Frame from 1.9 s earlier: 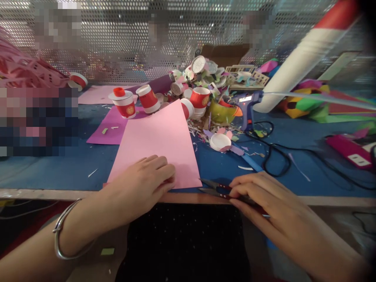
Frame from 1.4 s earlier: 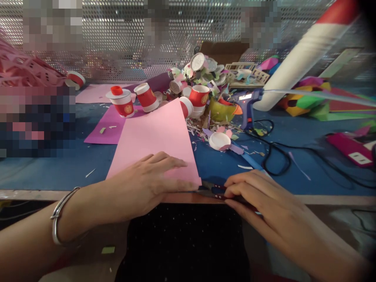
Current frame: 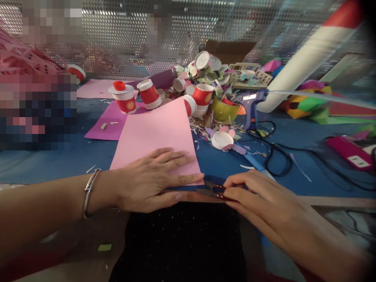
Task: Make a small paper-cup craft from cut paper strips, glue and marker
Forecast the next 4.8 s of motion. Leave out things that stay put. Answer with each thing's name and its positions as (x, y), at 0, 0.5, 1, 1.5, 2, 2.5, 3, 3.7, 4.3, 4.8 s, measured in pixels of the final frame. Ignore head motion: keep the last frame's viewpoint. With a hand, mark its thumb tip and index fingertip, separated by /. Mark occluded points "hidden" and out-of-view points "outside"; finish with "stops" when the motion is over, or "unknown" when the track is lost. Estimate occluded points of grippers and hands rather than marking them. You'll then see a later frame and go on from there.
small black thread snips: (217, 190) (216, 191) (210, 190) (205, 190) (208, 192) (205, 191) (200, 192) (198, 193) (196, 192) (188, 191)
left hand: (181, 198)/(203, 179) (181, 200)/(204, 179) (183, 206)/(205, 177) (184, 213)/(202, 176) (181, 216)/(202, 177) (179, 218)/(201, 176) unknown
right hand: (235, 197)/(224, 199) (234, 196)/(222, 199) (230, 192)/(216, 197) (224, 193)/(211, 199) (229, 195)/(213, 200) (224, 192)/(208, 197) (221, 195)/(206, 198) (216, 202)/(201, 199) (221, 199)/(200, 197) (209, 196)/(191, 195)

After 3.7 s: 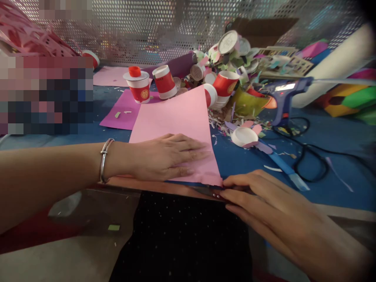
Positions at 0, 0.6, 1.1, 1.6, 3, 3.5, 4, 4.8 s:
small black thread snips: (216, 192) (214, 190) (205, 188) (203, 188) (165, 187) (164, 186) (159, 187) (150, 185)
left hand: (196, 175)/(211, 155) (193, 173)/(213, 157) (193, 172)/(211, 157) (188, 170)/(207, 157) (183, 170)/(202, 154) (159, 159)/(173, 139) (158, 164)/(175, 144) (159, 173)/(177, 145)
right hand: (238, 204)/(220, 198) (243, 201)/(219, 196) (230, 197)/(209, 193) (226, 199)/(207, 191) (184, 192)/(169, 187) (188, 193)/(161, 185) (181, 191)/(157, 187) (169, 188)/(155, 185)

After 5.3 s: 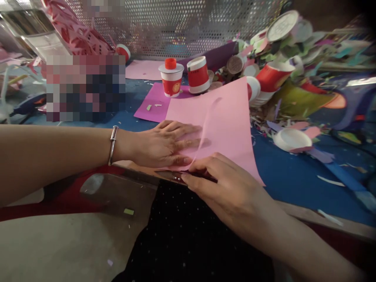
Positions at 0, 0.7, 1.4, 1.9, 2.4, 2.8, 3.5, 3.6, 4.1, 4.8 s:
small black thread snips: (178, 176) (162, 171) (197, 199) (252, 151) (257, 150) (251, 146) (270, 128) stops
narrow pink paper strip: (203, 137) (203, 137) (208, 163) (211, 147) (218, 113) (257, 114) (273, 113) (266, 111) (260, 113) (265, 113)
left hand: (191, 165)/(208, 143) (173, 166)/(207, 142) (192, 159)/(205, 147) (198, 150)/(195, 148) (213, 120)/(205, 111) (267, 118)/(242, 107) (273, 133)/(257, 141) (269, 136)/(248, 143) (255, 137)/(230, 143) (264, 135)/(234, 143)
right hand: (197, 182)/(183, 183) (173, 177)/(163, 179) (224, 213)/(205, 203) (262, 161)/(257, 154) (266, 163)/(265, 144) (260, 165)/(247, 150) (284, 111)/(274, 113) (273, 105)/(265, 112) (265, 100)/(259, 106) (276, 96)/(275, 100)

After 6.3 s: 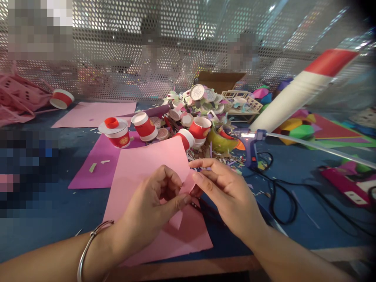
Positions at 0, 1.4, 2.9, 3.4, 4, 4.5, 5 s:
narrow pink paper strip: (187, 188) (190, 191) (186, 196) (185, 192) (188, 194) stops
left hand: (188, 193)/(176, 189) (186, 181)/(185, 181) (187, 197)/(184, 188) (195, 196)/(188, 192) (199, 207)/(190, 206) (203, 216)/(190, 216) (191, 190)/(186, 207)
right hand: (194, 174)/(190, 168) (196, 192)/(190, 185) (190, 184)/(187, 186) (189, 185)/(189, 188) (191, 183)/(191, 185) (193, 184)/(191, 185) (189, 183)/(190, 185)

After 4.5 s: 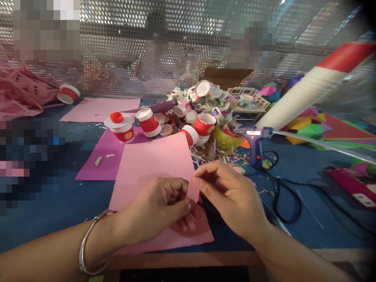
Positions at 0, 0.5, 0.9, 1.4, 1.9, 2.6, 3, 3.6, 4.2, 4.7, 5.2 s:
narrow pink paper strip: (193, 190) (191, 188) (183, 181) (186, 179) (189, 180) (187, 186) (187, 181) (189, 185) (195, 187) (192, 188) (183, 174)
left hand: (206, 209)/(193, 209) (195, 185)/(189, 201) (188, 174)/(179, 183) (189, 176)/(185, 185) (193, 183)/(188, 192) (192, 184)/(182, 192) (187, 188)/(182, 192) (185, 191)/(185, 196) (196, 189)/(191, 194) (199, 193)/(189, 196) (186, 171)/(182, 176)
right hand: (196, 178)/(195, 179) (193, 178)/(193, 179) (196, 184)/(189, 183) (194, 182)/(189, 182) (192, 183)/(192, 184) (188, 186)/(195, 190) (189, 185)/(193, 183) (192, 189)/(195, 190) (197, 188)/(202, 192) (193, 188)/(195, 189) (202, 199)/(201, 202)

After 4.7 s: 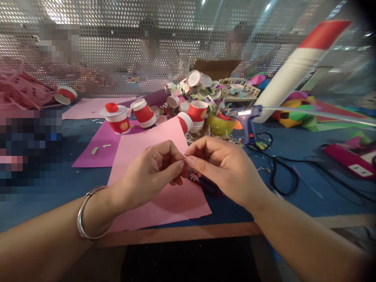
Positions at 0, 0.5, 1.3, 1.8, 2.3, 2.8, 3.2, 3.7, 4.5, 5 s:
small black thread snips: (204, 184) (198, 176) (202, 169) (214, 161) (203, 172) (201, 172) (202, 172) (201, 173) stops
narrow pink paper strip: (185, 159) (176, 150) (179, 150) (189, 159) (196, 165) (196, 173) stops
left hand: (192, 163)/(182, 167) (179, 147)/(176, 153) (180, 149)/(179, 153) (191, 156)/(185, 163) (197, 164)/(193, 171) (198, 167)/(194, 174) (198, 168)/(192, 176) (199, 168)/(192, 176) (200, 169)/(192, 174) (201, 174)/(193, 177)
right hand: (185, 158)/(188, 161) (198, 176)/(197, 179) (206, 172)/(204, 177) (212, 168)/(203, 172) (203, 176)/(196, 173) (203, 175)/(201, 184) (202, 176)/(200, 186) (203, 178)/(199, 188) (202, 178)/(199, 188) (203, 180)/(200, 191)

